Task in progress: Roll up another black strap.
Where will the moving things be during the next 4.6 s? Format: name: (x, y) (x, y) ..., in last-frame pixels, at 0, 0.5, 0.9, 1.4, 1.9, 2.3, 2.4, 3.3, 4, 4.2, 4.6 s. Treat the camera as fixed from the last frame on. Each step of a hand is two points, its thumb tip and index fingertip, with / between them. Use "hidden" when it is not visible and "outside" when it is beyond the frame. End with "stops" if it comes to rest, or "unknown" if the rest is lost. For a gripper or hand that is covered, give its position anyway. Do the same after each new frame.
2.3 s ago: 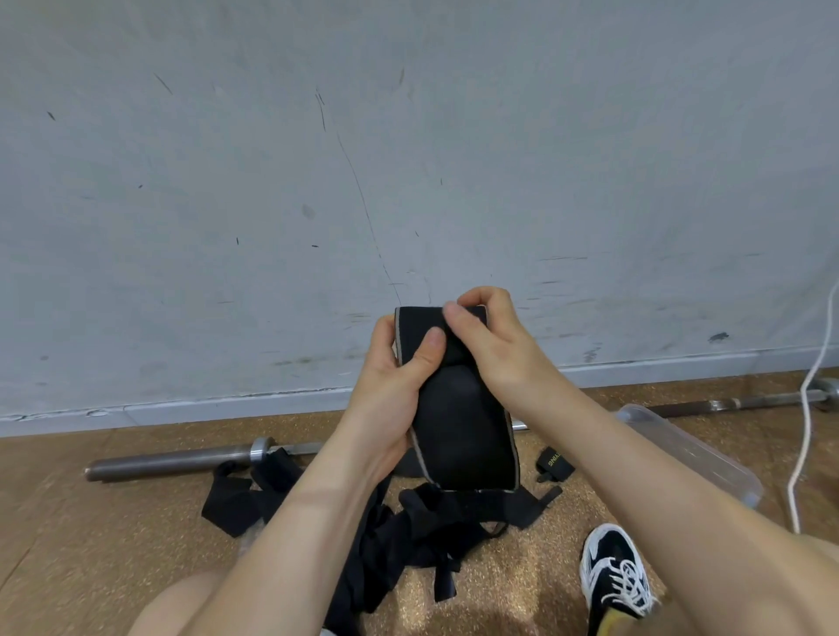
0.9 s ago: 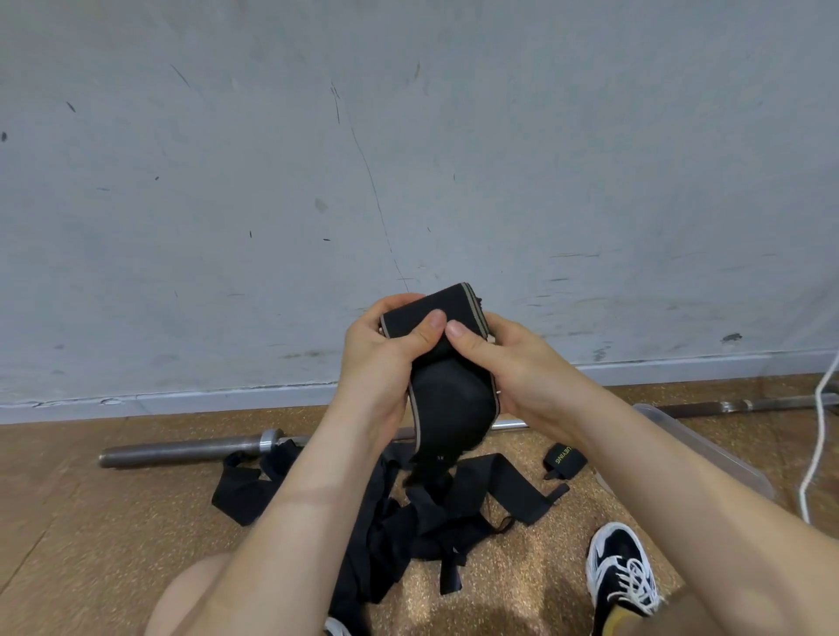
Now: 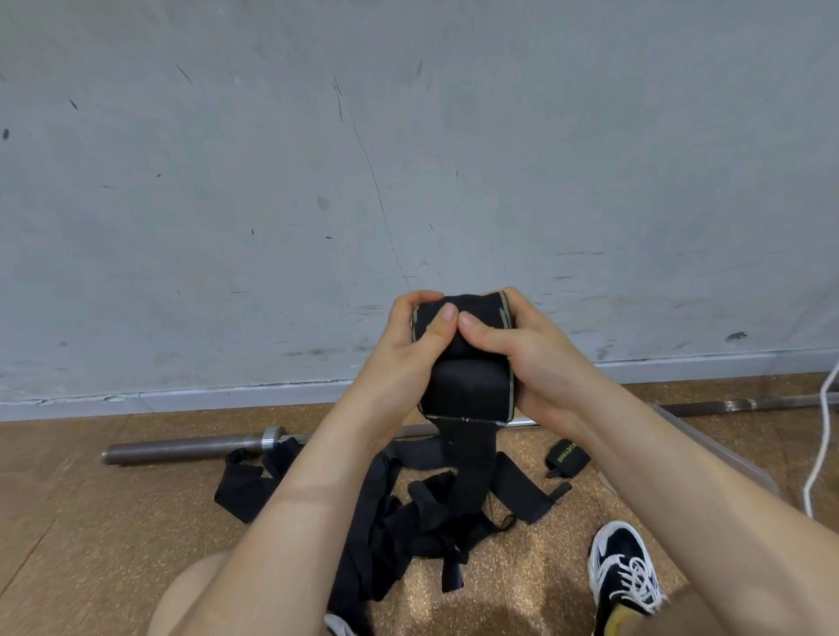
black wrist strap with pale edging: (464, 367) (499, 333) (512, 321) (491, 321) (460, 330) (458, 328) (458, 330) (457, 341) (472, 329) (470, 319) (493, 347)
left hand: (455, 303)/(449, 292) (472, 333)/(434, 282) (496, 357)/(513, 301) (497, 356)/(507, 355) (446, 300)/(470, 308) (450, 297)/(463, 299) (450, 299)/(462, 300) (461, 324)/(448, 309) (470, 318)/(446, 296) (458, 311)/(438, 280) (473, 296)/(466, 342)
right hand: (453, 314)/(457, 307) (507, 270)/(510, 267) (524, 268)/(531, 260) (492, 312)/(489, 289) (479, 347)/(463, 328) (460, 331)/(460, 289) (459, 339)/(452, 304) (466, 315)/(445, 314) (471, 326)/(464, 276) (457, 326)/(465, 280) (459, 370)/(475, 334)

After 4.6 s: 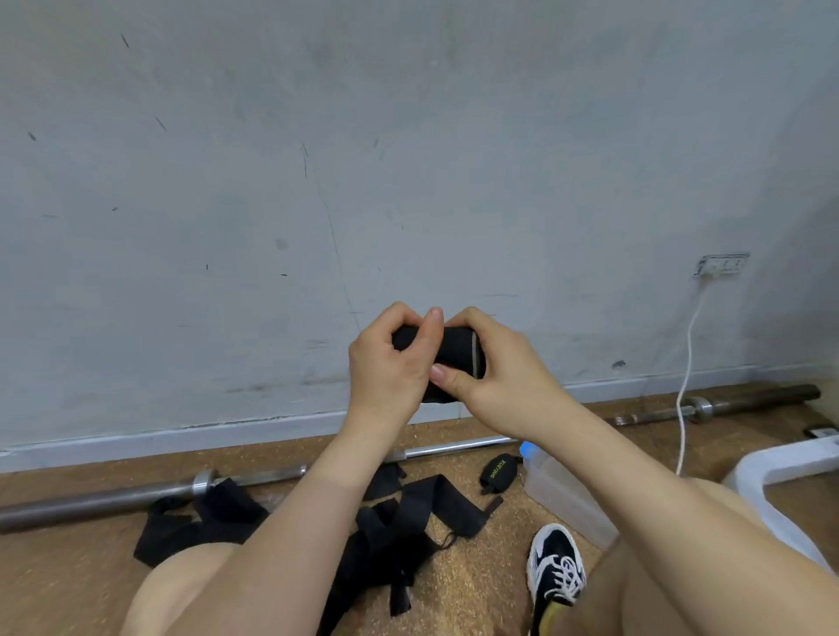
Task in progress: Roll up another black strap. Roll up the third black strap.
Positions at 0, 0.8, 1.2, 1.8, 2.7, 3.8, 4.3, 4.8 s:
black wrist strap with pale edging: (443, 357) (538, 530) (488, 454) (460, 464) stops
black strap with yellow logo: (380, 544) (380, 544) (380, 544) (380, 544) (389, 551) (377, 510) (309, 428) (285, 408)
black strap with yellow logo: (435, 497) (435, 497) (435, 497) (435, 497) (446, 510) (435, 543) (462, 502) (432, 472)
black strap with white logo: hidden hidden hidden (377, 516) (393, 526) (393, 530) (410, 452) (387, 380)
left hand: (436, 309)/(430, 343) (534, 520)/(532, 520) (492, 469)/(479, 444) (385, 543)/(391, 518) (397, 541)/(395, 543) (374, 468)/(375, 490) (307, 384)/(311, 388) (275, 350)/(282, 339)
right hand: (425, 365)/(435, 338) (530, 502)/(533, 518) (484, 451)/(493, 438) (454, 507)/(443, 470) (463, 498)/(453, 502) (372, 515)/(372, 497) (412, 408)/(413, 420) (394, 319)/(384, 332)

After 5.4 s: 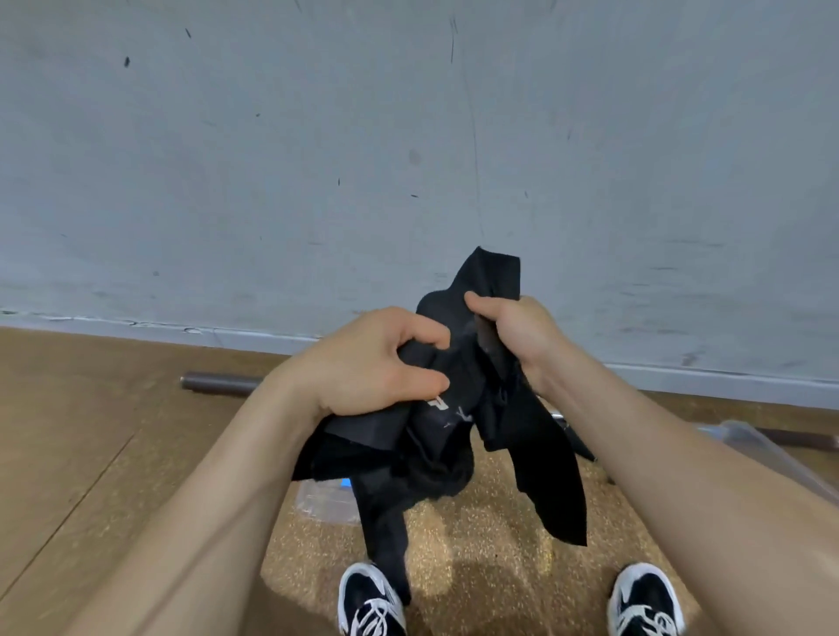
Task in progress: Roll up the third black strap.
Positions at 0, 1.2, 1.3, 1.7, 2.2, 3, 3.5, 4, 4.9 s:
black strap with yellow logo: (374, 426) (371, 375) (381, 383) (378, 420) (419, 385) (418, 385) (419, 409) (424, 416) (448, 383)
black strap with yellow logo: (540, 452) (577, 483) (547, 478) (466, 528) (524, 502) (530, 480) (523, 498) (519, 468) (525, 509)
black strap with white logo: (459, 367) (366, 276) (375, 278) (437, 312) (507, 396) (497, 339) hidden hidden hidden
left hand: (443, 380)/(426, 383) (345, 266)/(353, 256) (357, 268)/(364, 255) (346, 275)/(324, 247) (204, 305)/(237, 294) (415, 348)/(412, 352) (377, 308)/(390, 318) (427, 398)/(405, 418) (410, 353)/(457, 306)
right hand: (466, 298)/(463, 317) (491, 387)/(501, 336) (484, 405)/(443, 323) (432, 354)/(430, 358) (492, 338)/(487, 350) (480, 322)/(502, 311) (421, 374)/(440, 364) (515, 359)/(506, 358) (478, 321)/(457, 332)

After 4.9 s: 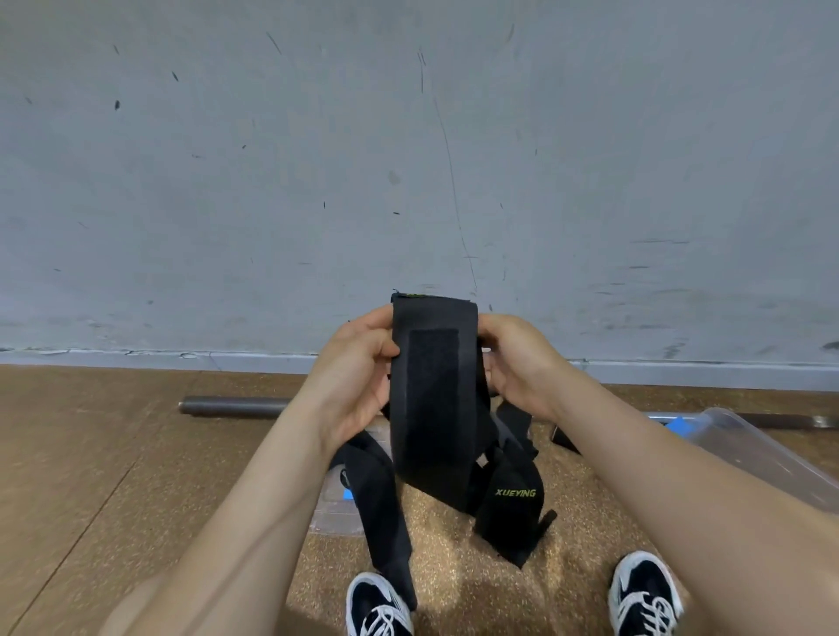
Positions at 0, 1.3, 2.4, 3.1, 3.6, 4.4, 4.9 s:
black strap with yellow logo: (435, 387) (560, 399) (492, 412) (560, 455) (507, 509) (555, 461) (512, 471)
black strap with yellow logo: (511, 498) (481, 451) (446, 482) hidden hidden hidden (581, 507)
black strap with white logo: hidden (427, 456) (392, 385) (411, 379) (391, 384) (466, 399) (469, 471)
left hand: (396, 361)/(437, 315) (456, 405)/(447, 331) (376, 351)/(402, 339) (392, 329)/(409, 337) (337, 273)/(361, 269) (492, 404)/(474, 332) (431, 396)/(466, 397)
right hand: (458, 327)/(439, 339) (507, 304)/(539, 315) (443, 354)/(442, 373) (519, 423)/(504, 353) (424, 458)/(463, 469) (459, 346)/(460, 363) (490, 423)/(486, 425)

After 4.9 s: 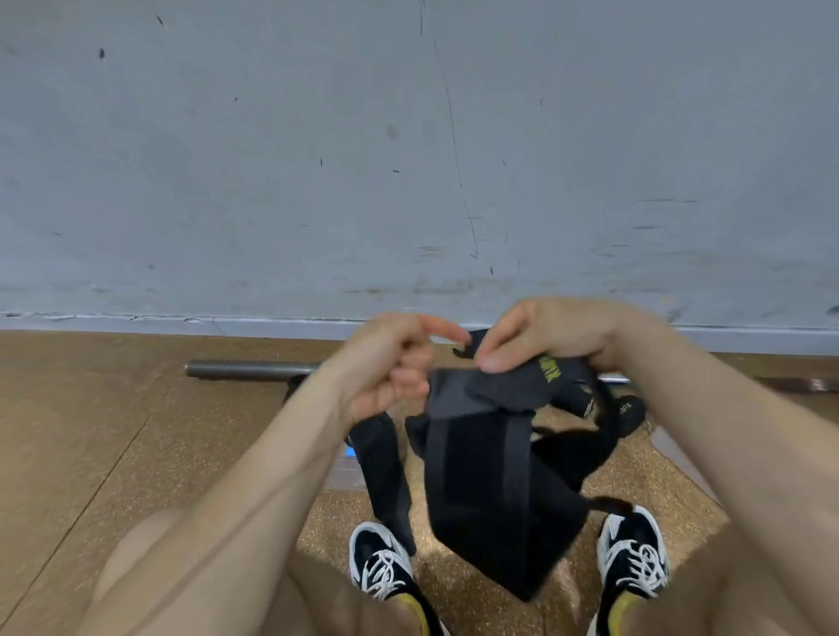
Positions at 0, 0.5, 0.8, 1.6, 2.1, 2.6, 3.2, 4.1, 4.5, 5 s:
black strap with yellow logo: (505, 420) (509, 387) (434, 379) (493, 357) (496, 288) (484, 295) (492, 351) (430, 348) (422, 380) (483, 333)
black strap with yellow logo: (570, 452) (451, 387) (441, 294) (470, 255) (549, 196) (577, 282) (543, 243) (492, 305) (516, 312) (536, 287)
black strap with white logo: (463, 418) (466, 479) stops
left hand: (426, 349)/(461, 349) (449, 316)/(470, 338) (417, 332)/(437, 307) (435, 273)/(459, 245) (491, 245)/(508, 255) (498, 273)/(495, 267) (486, 324)/(511, 326) (430, 301)/(450, 303) (435, 329)/(436, 342) (477, 295)/(496, 294)
right hand: (484, 374)/(480, 376) (457, 329)/(452, 325) (470, 334)/(453, 292) (494, 240)/(450, 305) (532, 205)/(505, 208) (596, 227)/(584, 229) (587, 184)/(518, 205) (503, 309)/(518, 290) (547, 277)/(567, 283) (528, 251)/(478, 283)

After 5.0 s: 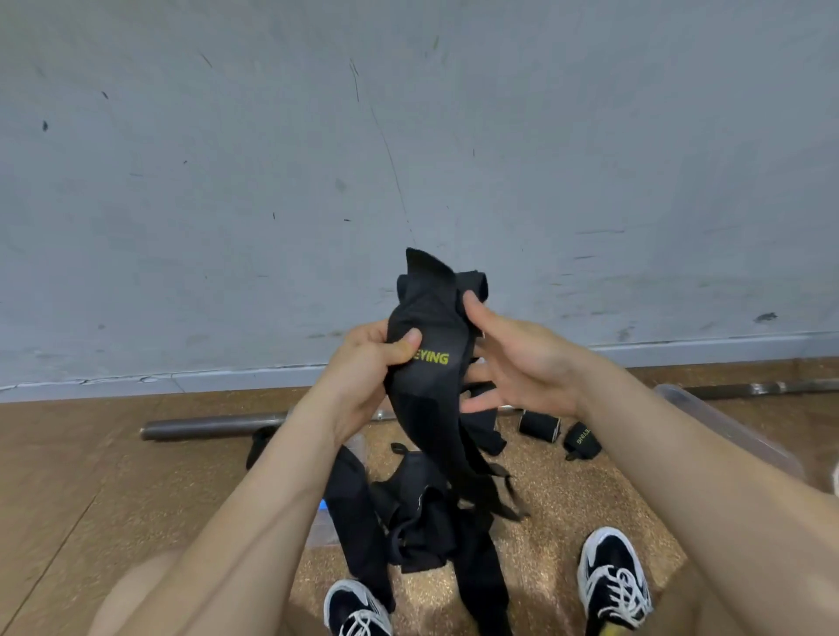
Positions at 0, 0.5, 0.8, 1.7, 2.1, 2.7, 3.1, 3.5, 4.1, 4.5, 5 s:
black strap with yellow logo: (430, 374) (440, 380) (383, 327) (449, 367) (443, 365) (453, 384) (456, 377) (456, 386) (480, 352) (444, 357) (444, 357)
black strap with yellow logo: (472, 328) (475, 360) (510, 377) (491, 307) (495, 325) (502, 304) (497, 324) (502, 359) (510, 339) (477, 356) (494, 414)
left hand: (421, 338)/(439, 336) (420, 306)/(447, 314) (367, 252)/(377, 263) (410, 285)/(439, 292) (433, 285)/(454, 283) (447, 300)/(460, 290) (450, 301)/(448, 280) (454, 301)/(433, 286) (479, 311)/(470, 310) (419, 287)/(417, 270) (415, 293)/(420, 294)
right hand: (458, 296)/(421, 326) (436, 338)/(424, 339) (524, 331)/(525, 336) (481, 280)/(448, 286) (503, 257)/(456, 285) (504, 258)/(451, 272) (497, 251)/(439, 277) (454, 316)/(453, 284) (483, 283)/(484, 266) (441, 316)/(429, 294) (438, 313)/(434, 294)

